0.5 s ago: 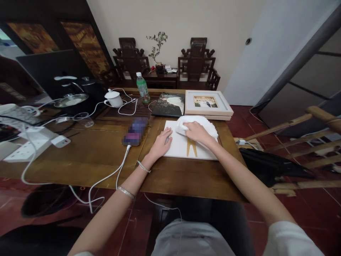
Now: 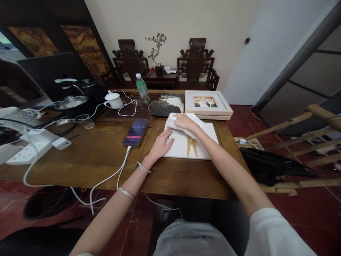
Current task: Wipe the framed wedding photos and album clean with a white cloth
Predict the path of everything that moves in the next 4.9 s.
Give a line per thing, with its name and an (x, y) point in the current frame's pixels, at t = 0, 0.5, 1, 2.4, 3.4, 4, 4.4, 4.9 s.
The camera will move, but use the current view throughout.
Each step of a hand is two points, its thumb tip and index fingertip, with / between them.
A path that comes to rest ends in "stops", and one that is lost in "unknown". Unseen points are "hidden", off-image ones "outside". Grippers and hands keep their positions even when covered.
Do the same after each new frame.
white cloth: (183, 123) (221, 132) (223, 146) (205, 133) (215, 134) (228, 159) (228, 159) (234, 163)
white wedding photo plaque of a couple: (191, 140) (191, 140) (191, 140) (191, 140) (191, 140) (191, 140) (190, 140) (198, 138)
left hand: (174, 139)/(174, 132) (174, 139)/(174, 132) (174, 139)/(174, 133) (175, 137)/(175, 131) (172, 138)/(175, 131) (169, 138)/(168, 130) (170, 136)/(167, 127) (173, 130)/(163, 112)
right hand: (178, 123)/(173, 124) (218, 136)/(217, 136) (224, 152)/(223, 152) (202, 136)/(199, 138) (211, 137)/(207, 139) (239, 173)/(227, 173) (233, 171)/(227, 172) unknown

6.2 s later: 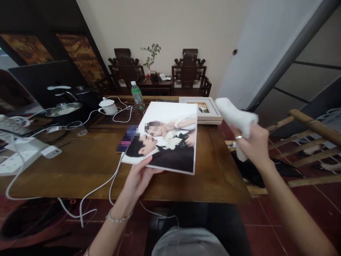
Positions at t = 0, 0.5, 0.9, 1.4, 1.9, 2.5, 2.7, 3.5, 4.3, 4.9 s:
white cloth: (238, 122) (212, 147) stops
white wedding photo plaque of a couple: (165, 137) (158, 116) (160, 108) (160, 102) (165, 98) (169, 99) (162, 100) (159, 110) (163, 111) (163, 111)
dark wedding photo plaque with white gown: hidden hidden hidden (159, 117) (162, 114) (152, 136) (155, 148) (161, 158) (163, 161) (163, 160)
left hand: (153, 156)/(153, 146) (157, 126)/(156, 121) (161, 115)/(162, 111) (163, 119)/(162, 118) (156, 114)/(156, 113) (144, 150)/(143, 144) (146, 169)/(143, 161) (151, 188)/(144, 178) stops
right hand: (232, 131)/(230, 129) (180, 140)/(172, 136) (167, 115)/(159, 111) (170, 108)/(163, 105) (178, 105)/(170, 101) (186, 107)/(174, 102) (176, 107)/(167, 102) (162, 116)/(155, 112) (168, 123)/(159, 116) (169, 124)/(160, 118)

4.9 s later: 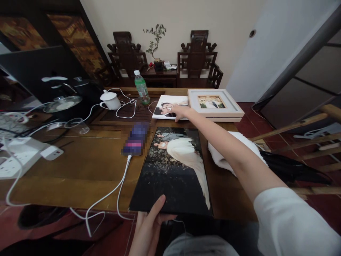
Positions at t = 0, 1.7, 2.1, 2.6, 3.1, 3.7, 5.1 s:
white cloth: (236, 150) (291, 160) (284, 139) (222, 154) (231, 156) (224, 139) (220, 129)
dark wedding photo plaque with white gown: (174, 165) (198, 175) (205, 168) (200, 148) stops
left hand: (163, 200)/(153, 184) (169, 189)/(168, 177) (167, 163)/(169, 158) (177, 146)/(173, 141) unknown
right hand: (177, 121)/(167, 114) (287, 149)/(300, 149) (284, 146)/(292, 135) (226, 174)/(212, 175) (238, 177)/(223, 178) (229, 151)/(214, 148) (224, 141)/(210, 137)

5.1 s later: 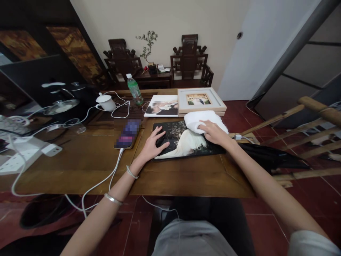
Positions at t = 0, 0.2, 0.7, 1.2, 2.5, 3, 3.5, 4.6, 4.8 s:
white cloth: (205, 122) (205, 127) (211, 135) (212, 135) (213, 149) (206, 121) (214, 146) (215, 154) (210, 136)
left hand: (169, 143)/(166, 132) (168, 140)/(166, 131) (168, 140)/(166, 131) (166, 139)/(165, 129) (163, 137)/(164, 129) stops
right hand: (209, 133)/(196, 130) (209, 140)/(196, 137) (217, 148)/(204, 146) (217, 150)/(202, 147) (221, 167)/(206, 167) (209, 132)/(198, 129) (222, 162)/(207, 161) (221, 171)/(206, 171) (215, 149)/(202, 147)

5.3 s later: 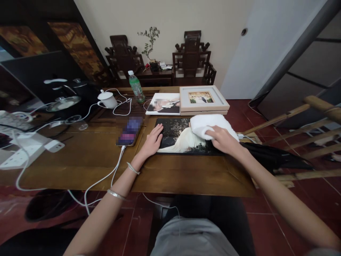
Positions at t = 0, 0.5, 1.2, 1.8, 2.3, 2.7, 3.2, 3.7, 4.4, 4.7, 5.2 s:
white cloth: (213, 127) (211, 140) (205, 140) (192, 121) (194, 143) (188, 135) (183, 124) (186, 148) (177, 141) (190, 139) (170, 118)
left hand: (162, 134)/(165, 127) (162, 134)/(165, 126) (162, 134)/(165, 126) (161, 134)/(165, 127) (161, 134)/(165, 127) (161, 134)/(165, 126) (161, 134)/(165, 126) (162, 134)/(166, 127) (155, 128)/(161, 121) (164, 132)/(165, 126) (163, 133)/(166, 128)
right hand: (216, 138)/(204, 135) (214, 154)/(200, 152) (207, 155)/(193, 152) (191, 128)/(180, 126) (193, 157)/(179, 153) (185, 146)/(173, 143) (179, 133)/(170, 130) (182, 162)/(171, 160) (174, 157)/(164, 158) (193, 152)/(180, 154) (165, 122)/(157, 120)

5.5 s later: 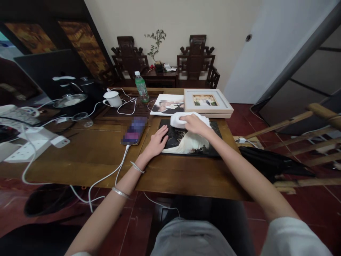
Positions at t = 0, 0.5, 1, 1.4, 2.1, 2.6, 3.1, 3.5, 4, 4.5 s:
white cloth: (190, 121) (217, 137) (214, 132) (211, 121) (214, 143) (204, 121) (209, 156) (197, 124) (195, 132) (192, 146)
right hand: (188, 124)/(178, 122) (222, 151)/(209, 148) (219, 143)/(208, 143) (214, 130)/(203, 129) (218, 157)/(204, 156) (205, 128)/(195, 127) (211, 174)/(194, 170) (196, 132)/(186, 131) (194, 142)/(183, 140) (190, 159)/(178, 156)

